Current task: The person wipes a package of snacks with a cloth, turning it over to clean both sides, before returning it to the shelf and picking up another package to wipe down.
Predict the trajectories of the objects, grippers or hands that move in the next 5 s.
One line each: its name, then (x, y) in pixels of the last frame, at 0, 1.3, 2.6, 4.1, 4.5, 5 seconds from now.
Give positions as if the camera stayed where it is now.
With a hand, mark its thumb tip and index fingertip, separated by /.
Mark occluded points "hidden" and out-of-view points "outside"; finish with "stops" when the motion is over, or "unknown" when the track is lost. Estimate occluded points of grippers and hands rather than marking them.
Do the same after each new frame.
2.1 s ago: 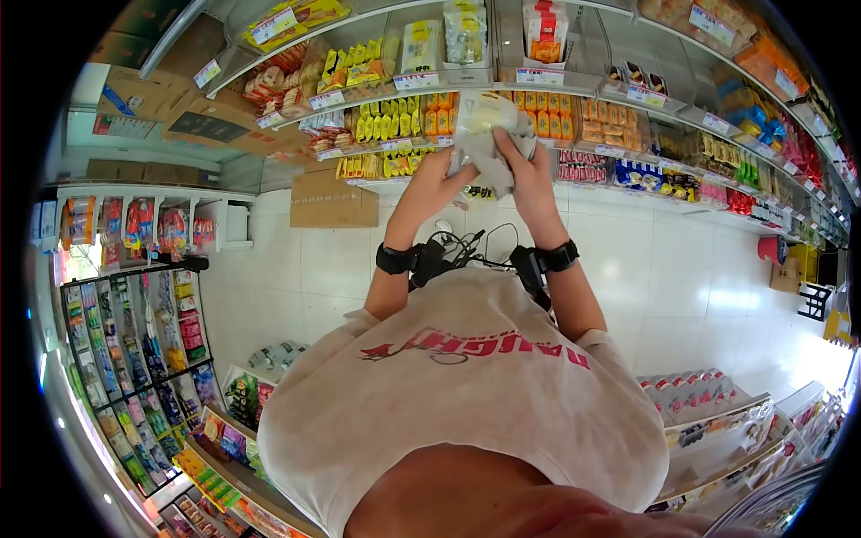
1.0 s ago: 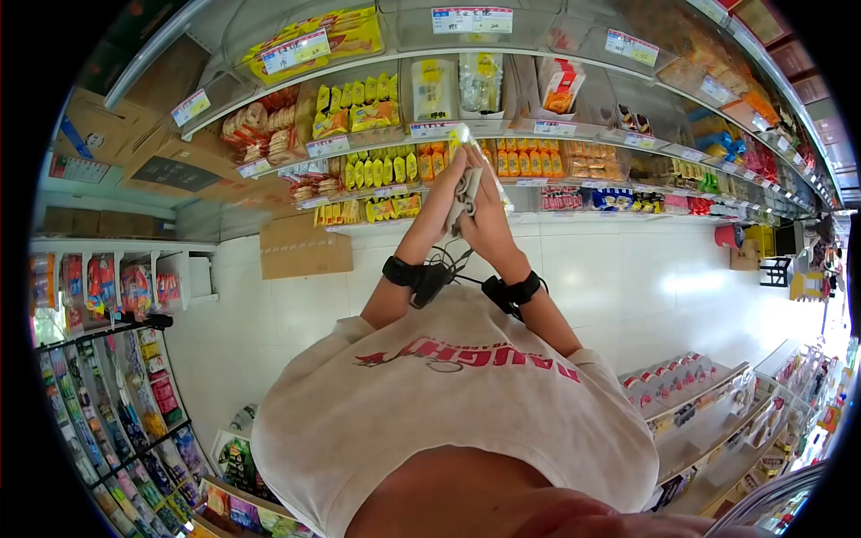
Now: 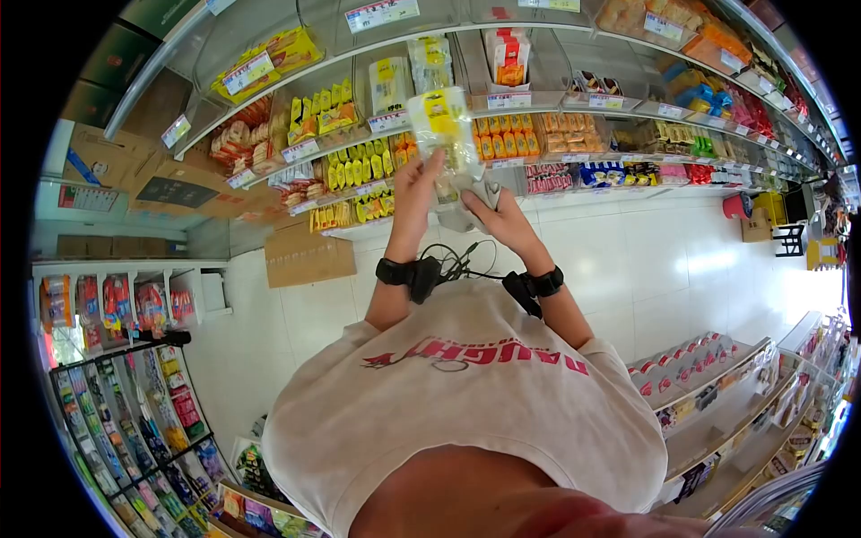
grey cloth: (467, 204) (499, 134) (371, 107) (437, 67) (439, 70) (425, 72)
clear snack package with yellow label: (445, 141) (414, 129) (375, 86) hidden (384, 83) (384, 83)
clear snack package with yellow label: hidden hidden hidden hidden (417, 65) (382, 90)
left hand: (437, 154)/(446, 155) (407, 142)/(408, 134) (371, 91)/(375, 87) (423, 59)/(426, 62) (426, 52)/(428, 56) (383, 78)/(383, 98)
right hand: (468, 194)/(464, 195) (497, 119)/(487, 123) (374, 120)/(367, 86) (431, 67)/(432, 72) (431, 71)/(427, 75) (416, 76)/(421, 79)

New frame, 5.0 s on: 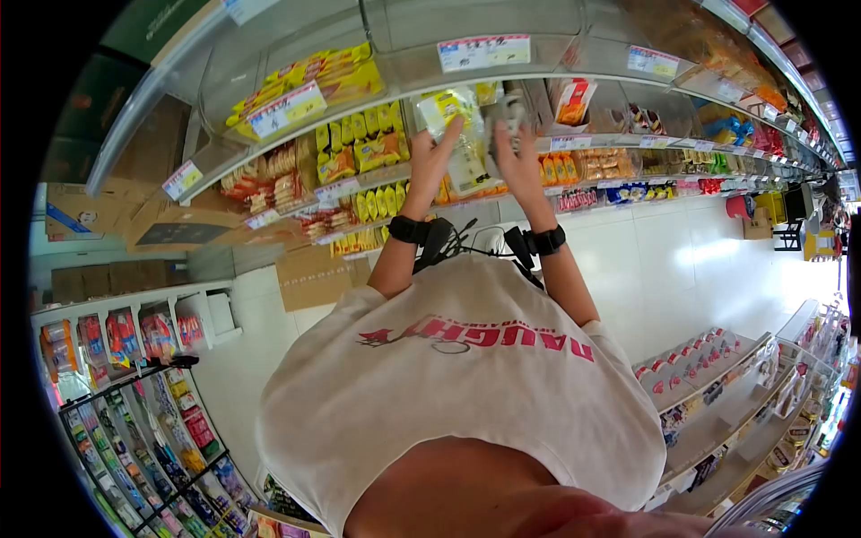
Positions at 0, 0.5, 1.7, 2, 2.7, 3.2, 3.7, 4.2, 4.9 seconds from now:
grey cloth: (509, 121) (454, 182) (581, 187) (575, 199) (614, 251) (622, 219) (625, 192) (578, 203) (597, 169)
clear snack package with yellow label: (456, 137) (417, 169) (562, 170) (544, 191) (578, 211) (577, 211) (573, 232) (546, 193) (512, 179)
left hand: (459, 123)/(455, 145) (413, 181)/(421, 180) (548, 207)/(538, 185) (559, 209)/(556, 214) (583, 225)/(579, 212) (590, 235)/(580, 211) (568, 251)/(563, 232) (540, 233)/(520, 189) (504, 216)/(503, 185)
right hand: (500, 127)/(500, 126) (434, 185)/(438, 188) (561, 199)/(563, 184) (556, 214)/(568, 184) (618, 252)/(605, 234) (633, 211)/(619, 206) (631, 187)/(619, 176) (558, 196)/(551, 181) (561, 183)/(568, 169)

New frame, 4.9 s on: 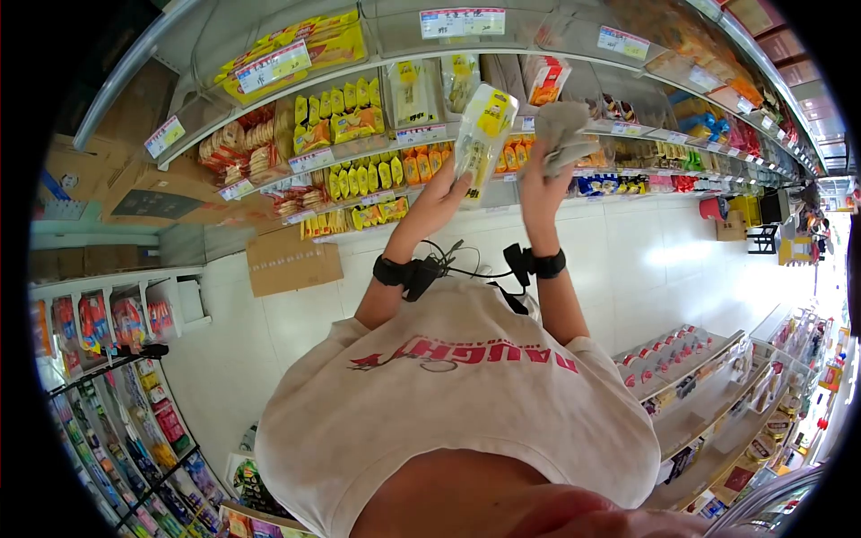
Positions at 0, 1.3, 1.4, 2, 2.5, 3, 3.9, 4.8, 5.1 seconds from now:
grey cloth: (565, 134) (532, 165) (526, 167) (480, 183) (431, 140) (434, 131) (457, 112) (431, 124) (420, 129)
clear snack package with yellow label: (482, 143) (458, 144) (465, 136) (436, 129) (390, 136) (395, 127) (424, 97) (395, 111) (386, 117)
left hand: (472, 177)/(473, 150) (454, 152)/(455, 144) (465, 148)/(463, 136) (445, 167)/(447, 161) (408, 192)/(416, 190) (404, 173)/(413, 178) (414, 122)/(412, 128) (382, 154)/(386, 154) (376, 157)/(375, 160)
right hand: (530, 147)/(537, 135) (516, 163)/(512, 157) (521, 158)/(512, 154) (469, 161)/(463, 166) (406, 144)/(405, 143) (410, 134)/(413, 127) (432, 106)/(433, 105) (402, 138)/(406, 129) (389, 145)/(396, 134)

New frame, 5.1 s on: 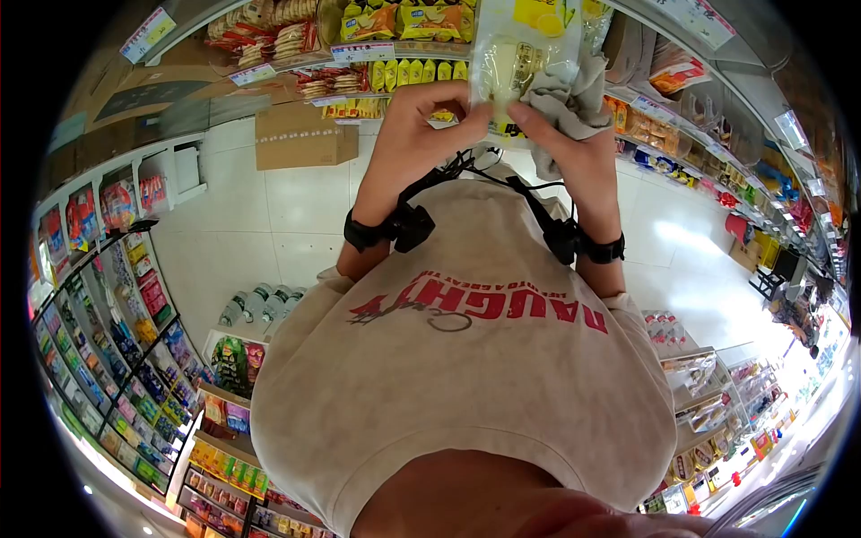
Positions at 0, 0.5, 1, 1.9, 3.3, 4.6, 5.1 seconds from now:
grey cloth: (568, 108) (555, 108) (576, 101) (582, 104) (585, 112) (518, 154) (589, 183)
clear snack package with yellow label: (522, 62) (517, 61) (522, 46) (538, 54) (542, 51) (467, 70) (567, 106)
left hand: (488, 113)/(483, 114) (485, 118)/(479, 121) (486, 101)/(487, 98) (495, 103)/(497, 99) (501, 95)/(503, 93) (445, 139)/(456, 120) (535, 167)/(542, 146)
right hand: (517, 111)/(526, 92) (506, 111)/(511, 90) (535, 87)/(538, 80) (536, 101)/(543, 97) (550, 94)/(545, 87) (480, 145)/(484, 135) (561, 164)/(564, 149)

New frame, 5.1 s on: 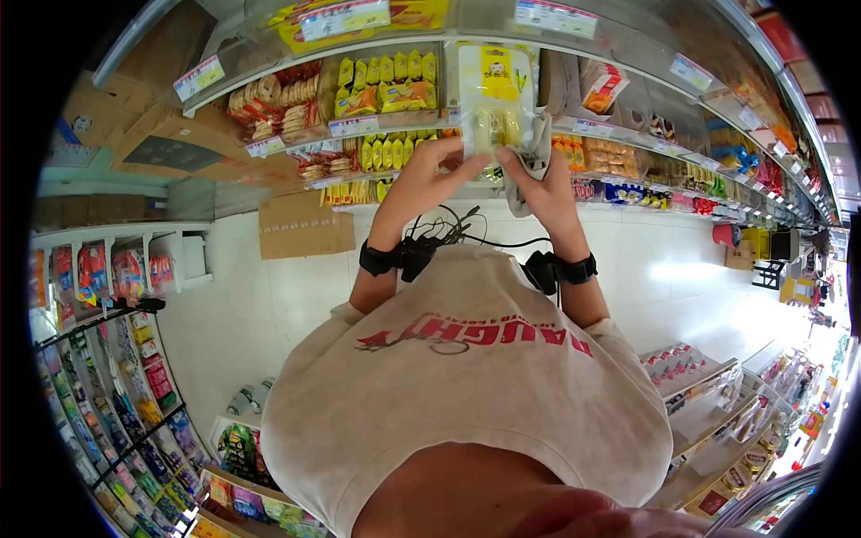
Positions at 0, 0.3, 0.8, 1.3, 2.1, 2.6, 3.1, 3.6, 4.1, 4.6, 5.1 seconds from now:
grey cloth: (529, 164) (589, 173) (603, 198) (632, 174) (616, 161) (579, 155) (497, 178) (453, 168) (527, 122) (487, 104) (524, 66)
clear snack package with yellow label: (495, 113) (549, 119) (568, 149) (561, 147) (580, 175) (531, 136) (469, 123) (446, 115) (484, 93) (464, 78) (483, 67)
left hand: (484, 162)/(488, 150) (533, 165)/(533, 157) (573, 154)/(565, 144) (574, 151)/(571, 130) (600, 186)/(594, 156) (531, 143)/(523, 154) (456, 127)/(467, 131) (419, 120)/(435, 123) (470, 95)/(478, 111) (460, 67)/(453, 51) (501, 72)/(507, 58)
right hand: (502, 153)/(504, 146) (568, 163)/(561, 158) (590, 179)/(586, 162) (662, 168)/(649, 160) (615, 166)/(623, 139) (588, 144)/(573, 135) (485, 161)/(481, 152) (459, 141)/(455, 139) (534, 115)/(534, 114) (490, 122)/(480, 104) (515, 73)/(525, 61)

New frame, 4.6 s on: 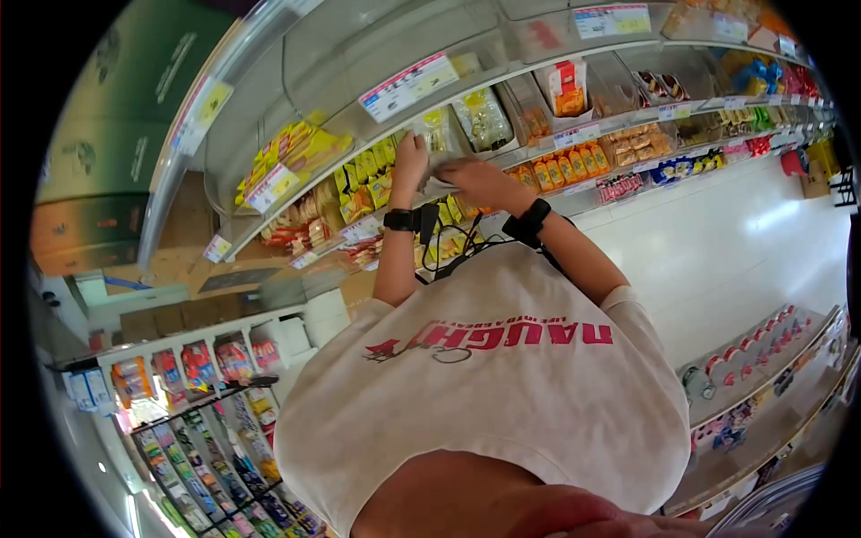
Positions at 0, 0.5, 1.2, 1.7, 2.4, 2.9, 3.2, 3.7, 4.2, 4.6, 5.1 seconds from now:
grey cloth: (448, 171) (475, 106) (495, 117) (513, 148) (464, 215) (577, 234) (572, 290) (620, 307) (590, 341) (578, 265) (507, 262)
clear snack package with yellow label: hidden hidden (448, 141) (434, 178) (433, 243) (524, 233) (549, 272) (600, 286) (567, 312) (546, 243) (481, 213)
left hand: (420, 138)/(409, 123) (448, 131)/(449, 112) (453, 130)/(447, 111) (431, 195)/(438, 187) (430, 262)/(431, 238) (520, 265)/(472, 229) (519, 285)/(553, 245) (595, 310)/(601, 285) (568, 313)/(561, 289) (539, 279)/(539, 273) (467, 232)/(470, 222)
right hand: (458, 187)/(441, 174) (468, 119)/(474, 100) (501, 118)/(503, 105) (525, 136)/(514, 129) (442, 216)/(448, 204) (547, 250)/(551, 231) (556, 327)/(566, 281) (625, 303)/(617, 279) (592, 352)/(588, 326) (582, 265)/(582, 245) (504, 269)/(511, 248)

